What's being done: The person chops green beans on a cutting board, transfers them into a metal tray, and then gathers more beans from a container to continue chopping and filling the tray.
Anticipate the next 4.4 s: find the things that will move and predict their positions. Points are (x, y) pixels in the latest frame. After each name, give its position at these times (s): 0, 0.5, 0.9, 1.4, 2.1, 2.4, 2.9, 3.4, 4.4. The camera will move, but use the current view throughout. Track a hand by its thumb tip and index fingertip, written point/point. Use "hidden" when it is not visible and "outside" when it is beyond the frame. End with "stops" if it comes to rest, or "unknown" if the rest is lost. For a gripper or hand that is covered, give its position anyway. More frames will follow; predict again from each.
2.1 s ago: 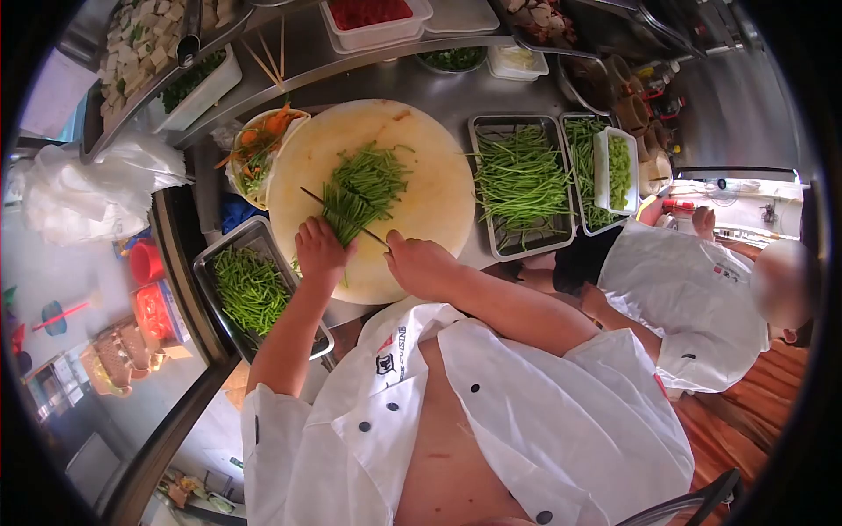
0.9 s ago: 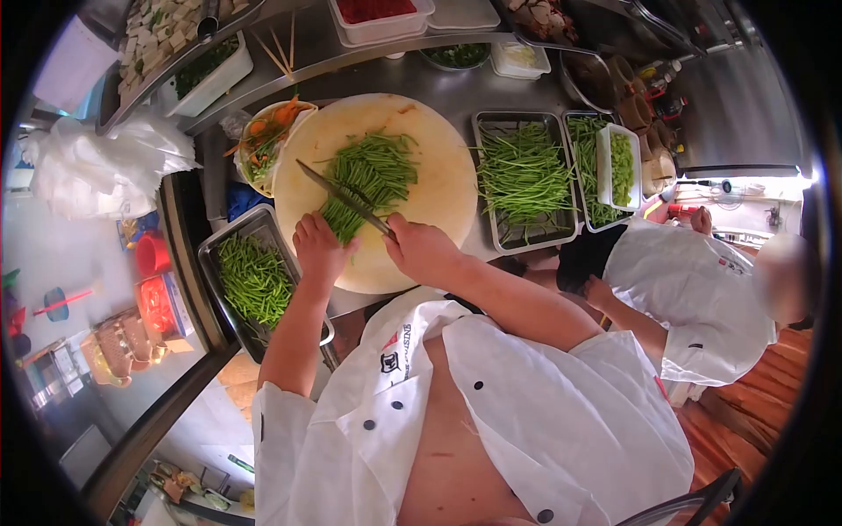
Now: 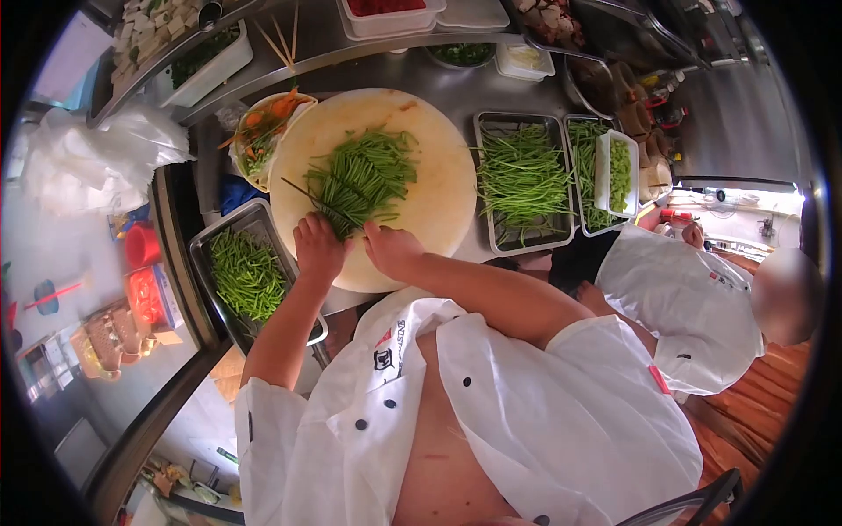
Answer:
cleaver: (325, 206) (353, 224) (361, 216) (362, 216) (363, 215) (368, 216) (368, 217) (363, 218) (304, 216)
left hand: (348, 242)/(320, 219) (350, 243)/(317, 218) (315, 201)/(303, 202) (252, 156)/(253, 159) (332, 230)/(317, 223) (364, 243)/(351, 234) (315, 209)/(311, 208) (313, 245)/(303, 232) (311, 229)/(310, 222)
right hand: (366, 243)/(374, 234) (397, 254)/(403, 243) (401, 248)/(407, 239) (402, 250)/(408, 239) (402, 249)/(408, 237) (405, 251)/(410, 240) (405, 251)/(412, 242) (405, 257)/(410, 245) (344, 239)/(350, 229)

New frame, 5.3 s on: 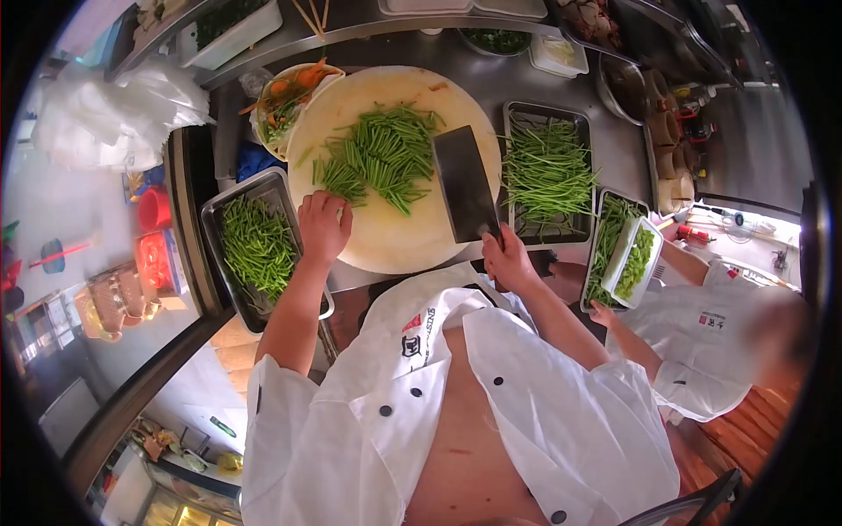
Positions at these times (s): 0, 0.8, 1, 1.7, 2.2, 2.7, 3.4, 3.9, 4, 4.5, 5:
cleaver: (466, 187) (489, 177) (493, 180) (497, 168) (496, 166) (468, 136) (434, 148) (437, 145) (439, 143) (409, 148) (268, 249)
bunch of green beans: (382, 155) (382, 155) (382, 155) (382, 155) (382, 155) (379, 161) (372, 167) (373, 167) (373, 166) (354, 168) (371, 179)
left hand: (349, 209)/(344, 204) (306, 149)/(304, 147) (280, 110)/(281, 109) (258, 121)/(255, 118) (386, 123)/(365, 90) (443, 159)/(415, 111) (444, 143)/(431, 119) (449, 143)/(440, 120) (452, 142)/(444, 119) (423, 142)/(411, 117) (257, 239)/(237, 230)
right hand: (484, 236)/(488, 244) (502, 224)/(504, 228) (504, 225)/(508, 230) (507, 211)/(512, 217) (508, 206)/(509, 214) (483, 173)/(486, 181) (442, 189)/(443, 195) (446, 191)/(449, 195) (449, 191)/(450, 194) (426, 197)/(431, 197) (291, 270)/(299, 271)

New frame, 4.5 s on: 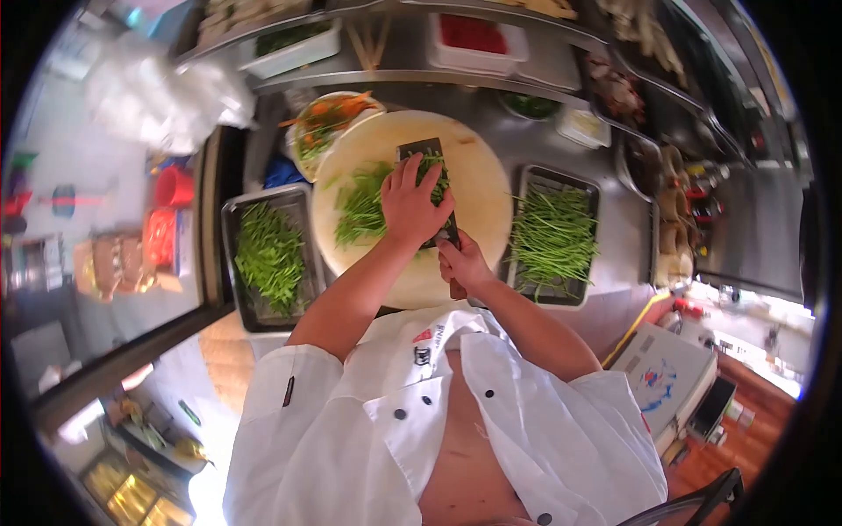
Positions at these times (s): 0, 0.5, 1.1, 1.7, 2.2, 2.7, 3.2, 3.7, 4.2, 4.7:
cleaver: (432, 193) (283, 257) (320, 236) (455, 230) (504, 258) (503, 235) (491, 207) (485, 181) (482, 182) (474, 176)
bunch of green beans: (376, 200) (391, 214) stops
left hand: (445, 192)/(439, 167) (275, 246)/(257, 233) (267, 270)/(254, 260) (257, 247)/(255, 241) (440, 161)/(431, 156) (428, 162)/(418, 157) (427, 157)/(422, 149) (417, 154)/(411, 149) (422, 145)/(418, 142) (429, 157)/(425, 150)
right hand: (438, 241)/(442, 242) (300, 282)/(307, 284) (348, 272)/(362, 271) (466, 278)/(471, 284) (504, 304)/(508, 312) (512, 284)/(518, 292) (503, 255)/(511, 260) (497, 227)/(506, 229) (496, 227)/(503, 229) (487, 221)/(495, 221)

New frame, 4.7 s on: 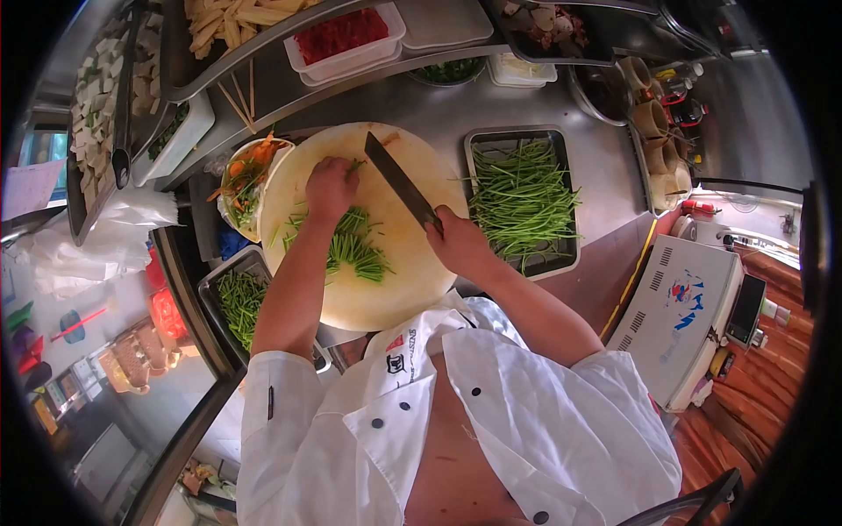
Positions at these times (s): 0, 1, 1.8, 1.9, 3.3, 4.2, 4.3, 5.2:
cleaver: (401, 183) (361, 175) (460, 222) (458, 227) (459, 239) stops
left hand: (353, 174)/(348, 168) (357, 197)/(349, 197) (370, 175)/(370, 167) (364, 181)/(365, 173) (380, 238)/(378, 232) (378, 241)/(378, 232) (341, 216)/(337, 213) (206, 185)/(226, 188)
right hand: (430, 227)/(441, 222) (404, 216)/(409, 210) (484, 271)/(493, 270) (481, 276)/(492, 274) (482, 281)/(486, 282) (477, 281)/(482, 282) stops

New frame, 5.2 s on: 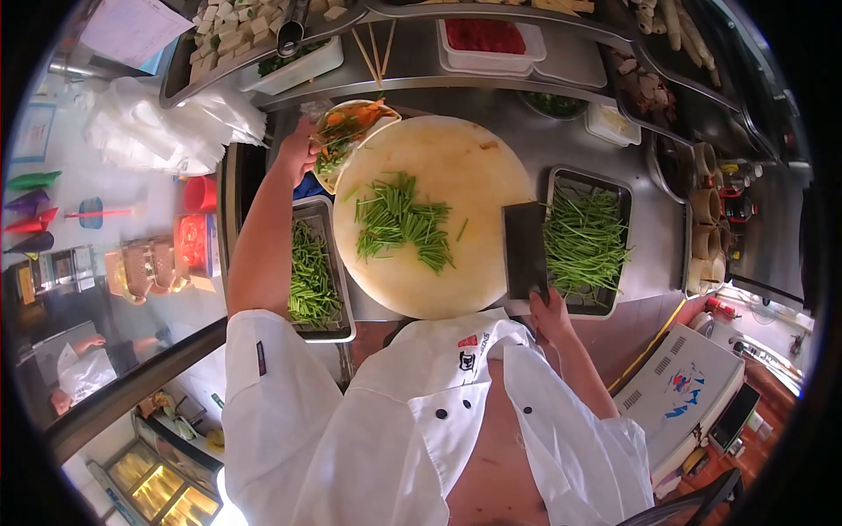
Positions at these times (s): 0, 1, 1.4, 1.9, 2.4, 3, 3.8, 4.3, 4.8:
cleaver: (525, 251) (501, 226) (469, 224) (449, 223) (411, 222) (327, 245) (507, 276) (490, 263) (434, 243)
bunch of green beans: (401, 221) (408, 226) (401, 233) (402, 229) (381, 236) (385, 239) (409, 222) (418, 241) (424, 228)
left hand: (306, 120)/(322, 131) (427, 218)/(402, 172) (452, 253)/(437, 208) (459, 229)/(455, 211) (422, 234)/(416, 217) (298, 281)/(287, 264) (401, 227)/(383, 180) (403, 282)/(409, 232) (438, 252)/(419, 218)
right hand: (531, 293)/(534, 295) (510, 267)/(515, 271) (478, 266)/(482, 269) (460, 268)/(465, 268) (434, 278)/(439, 277) (352, 281)/(363, 278) (506, 318)/(509, 322) (492, 305)/(492, 310) (435, 285)/(438, 288)

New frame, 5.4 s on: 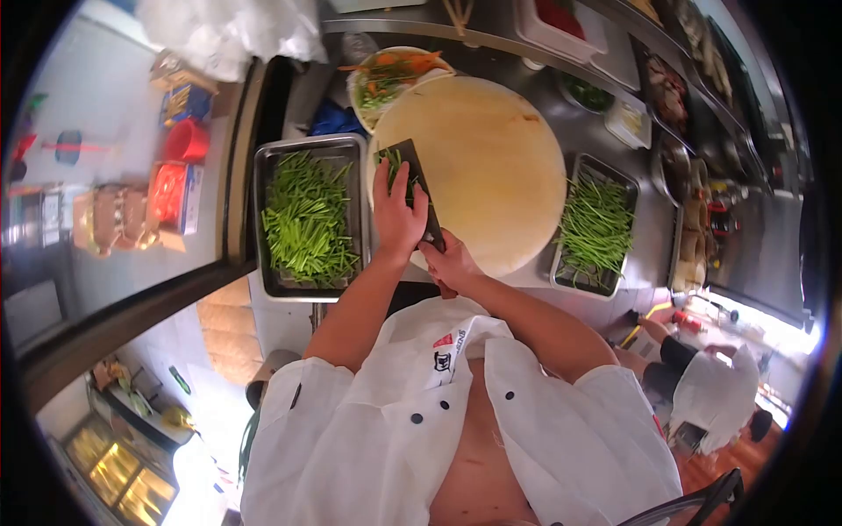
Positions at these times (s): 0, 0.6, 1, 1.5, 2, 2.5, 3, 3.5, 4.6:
cleaver: (412, 192) (407, 193) (521, 200) (524, 216) (526, 216) (526, 219) (526, 220) (526, 218) (524, 208)
bunch of green beans: (400, 178) (314, 217) stops
left hand: (417, 187)/(405, 165) (310, 212)/(299, 191) (303, 195)/(289, 180) (311, 231)/(291, 221) (309, 223)/(300, 218) (305, 223)/(299, 215) (282, 230)/(283, 228) (303, 221)/(305, 221) (395, 68)/(396, 69)
right hand: (421, 244)/(425, 246) (431, 239)/(437, 241) (528, 251)/(531, 253) (534, 260)/(540, 261) (535, 262)/(540, 259) (535, 263)/(539, 262) (535, 263)/(540, 264) (536, 260)/(543, 261) (534, 252)/(540, 255)

